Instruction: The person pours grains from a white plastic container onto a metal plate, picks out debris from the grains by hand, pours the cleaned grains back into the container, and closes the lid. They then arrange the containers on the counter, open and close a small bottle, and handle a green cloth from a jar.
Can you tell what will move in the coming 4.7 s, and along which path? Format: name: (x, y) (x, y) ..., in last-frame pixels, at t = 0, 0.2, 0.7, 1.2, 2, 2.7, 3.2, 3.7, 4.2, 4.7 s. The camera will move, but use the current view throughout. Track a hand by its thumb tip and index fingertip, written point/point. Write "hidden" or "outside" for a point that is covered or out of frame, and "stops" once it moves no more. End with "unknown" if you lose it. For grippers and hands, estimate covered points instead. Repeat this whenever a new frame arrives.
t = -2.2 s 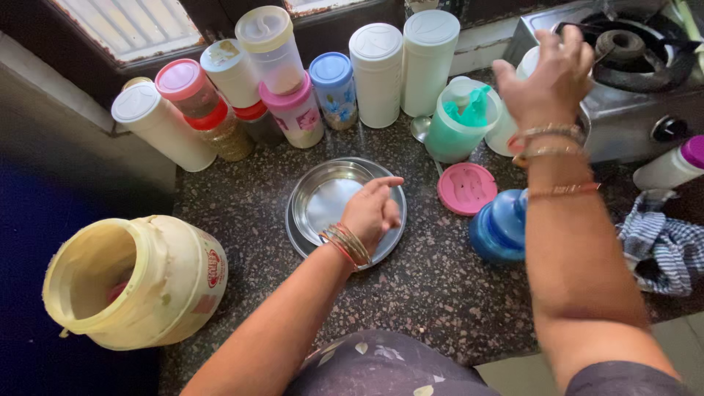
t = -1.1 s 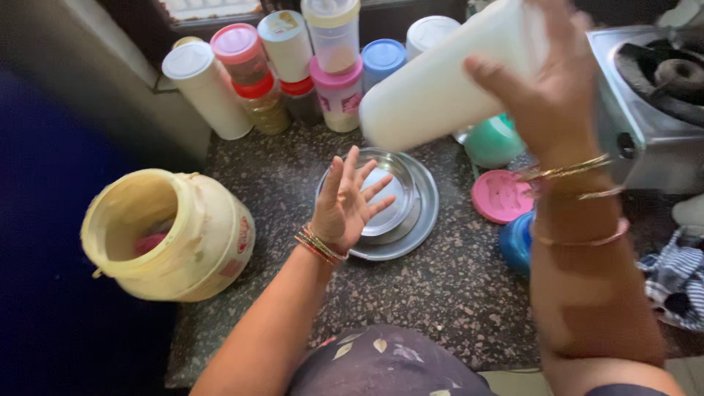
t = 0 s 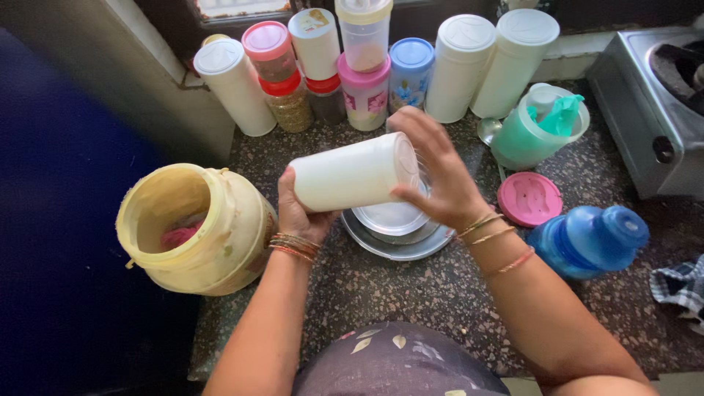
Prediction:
tall white plastic container: (352, 174) (346, 177) (344, 178) (348, 182) (343, 187) (336, 169) (347, 178) (351, 178) stops
round white lid: (406, 165) (402, 175) (393, 173) (397, 179) (432, 155) (456, 178) (484, 165) (488, 169) (494, 168) (489, 182)
round pink lid: (529, 199) (529, 199) (529, 199) (529, 199) (529, 199) (529, 199) (529, 199) (529, 199) (547, 192) (564, 187)
left hand: (287, 164)/(317, 163) (285, 163)/(308, 160) (280, 164)/(307, 169) (286, 163)/(314, 166) (280, 164)/(324, 164) (271, 161)/(292, 162) (290, 158)/(300, 156) (298, 157)/(302, 149) (301, 156)/(297, 150) (302, 155)/(296, 148)
right hand: (393, 188)/(402, 120) (409, 145)/(400, 151) (396, 210)/(382, 141) (391, 208)/(381, 147) (430, 198)/(427, 115) (465, 150)/(451, 163) (495, 143)/(488, 143) (504, 146)/(495, 151) (486, 159)/(493, 152) (465, 183)/(485, 159)

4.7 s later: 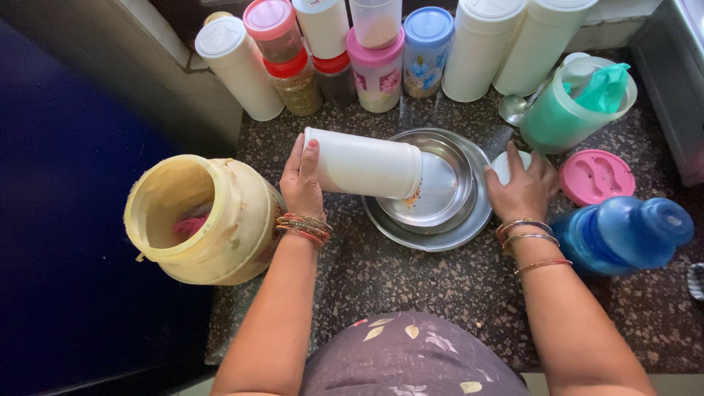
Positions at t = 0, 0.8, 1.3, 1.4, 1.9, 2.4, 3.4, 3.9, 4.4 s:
tall white plastic container: (364, 165) (368, 163) (370, 163) (371, 164) (373, 163) (374, 162) (386, 157) (395, 156) (415, 147)
left hand: (310, 144)/(305, 135) (314, 141)/(309, 131) (319, 141)/(309, 133) (320, 142)/(310, 132) (322, 141)/(311, 130) (328, 140)/(315, 126) (351, 142)/(327, 119) (398, 155)/(353, 107) (443, 175)/(404, 99)
right hand: (487, 171)/(510, 144) (494, 169)/(515, 148) (501, 170)/(511, 152) stops

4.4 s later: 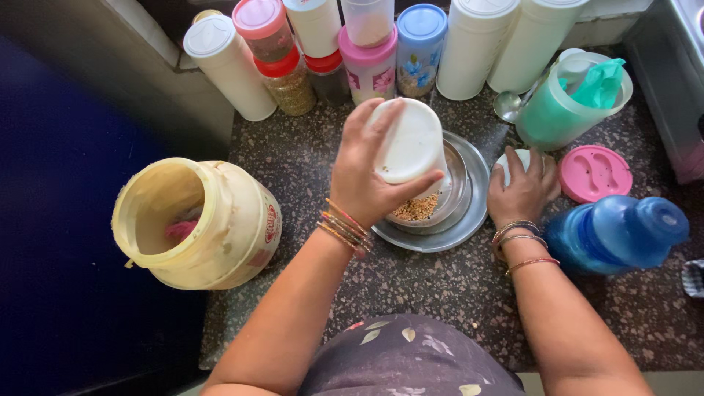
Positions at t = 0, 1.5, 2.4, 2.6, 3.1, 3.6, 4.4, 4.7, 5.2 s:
tall white plastic container: (409, 148) (400, 155) (328, 178) (325, 183) (326, 166) (340, 162) (339, 165) (345, 167) (353, 171)
left hand: (438, 176)/(396, 99) (404, 151)/(323, 92) (274, 160)/(320, 146) (274, 162)/(321, 149) (264, 170)/(305, 161) (273, 171)/(320, 164) (349, 215)/(286, 177) (341, 204)/(296, 172) (345, 205)/(299, 174)
right hand: (495, 169)/(506, 151) (496, 169)/(506, 150) (495, 168)/(506, 151) (493, 168)/(507, 150) (489, 167)/(505, 142) (372, 195)/(376, 175) (365, 185)/(370, 171) (375, 188)/(376, 172) (416, 179)/(425, 157)

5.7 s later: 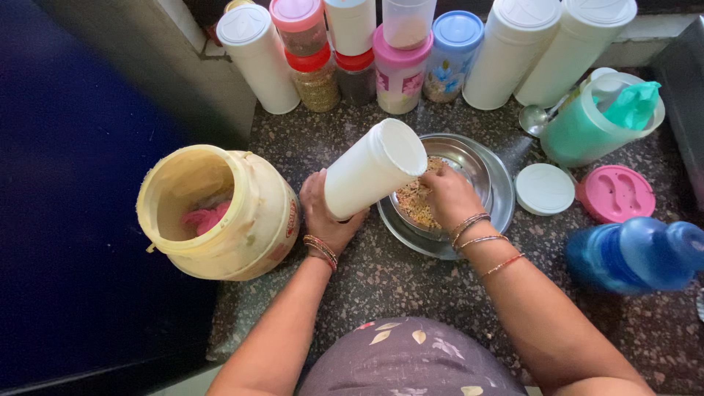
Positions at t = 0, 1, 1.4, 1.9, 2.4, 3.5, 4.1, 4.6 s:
left hand: (364, 209)/(322, 172) (365, 217)/(325, 177) (368, 219)/(327, 176) (367, 219)/(329, 174) (368, 220)/(332, 174) (367, 220)/(335, 180) (366, 219)/(329, 178) (366, 219)/(335, 179)
right hand: (430, 194)/(420, 181) (466, 166)/(447, 165) (464, 169)/(451, 165) (477, 139)/(463, 133) (431, 126)/(417, 133) (415, 192)/(421, 164) (436, 180)/(432, 178) (474, 151)/(458, 149)

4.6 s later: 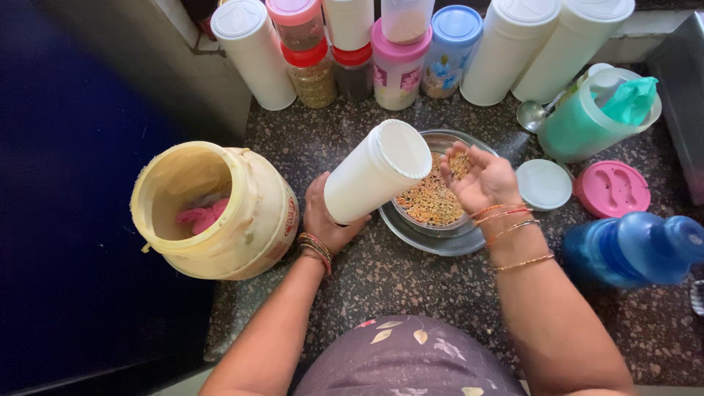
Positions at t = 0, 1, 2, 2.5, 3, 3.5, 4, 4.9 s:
mixed yellow-orange grains: (431, 196) (429, 202) (423, 207) (433, 200) (433, 202) (416, 208) (415, 204) (424, 203)
right hand: (474, 147)/(458, 146) (422, 141)/(407, 145) (438, 170)/(435, 168) (463, 168)/(453, 165) (484, 136)/(468, 129) (432, 117)/(415, 128) (418, 139)/(407, 144) (425, 185)/(426, 178)

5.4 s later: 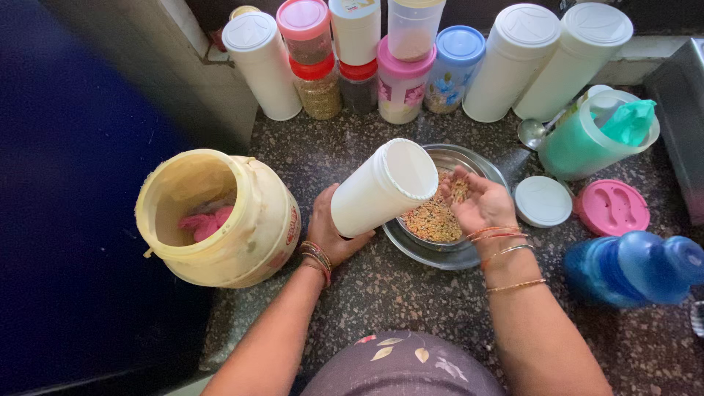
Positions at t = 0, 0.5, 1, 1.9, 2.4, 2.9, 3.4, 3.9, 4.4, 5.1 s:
mixed yellow-orange grains: (436, 213) (427, 218) (415, 223) (419, 217) (432, 218) (435, 217) (418, 222) (432, 214) (419, 220) (436, 216)
right hand: (471, 173)/(457, 168) (450, 125)/(435, 128) (404, 169)/(395, 171) (416, 222)/(424, 190) (441, 190)/(435, 186) (484, 140)/(476, 141) (431, 139)/(416, 147) (457, 138)/(446, 139) (407, 213)/(404, 191) (470, 177)/(460, 177)

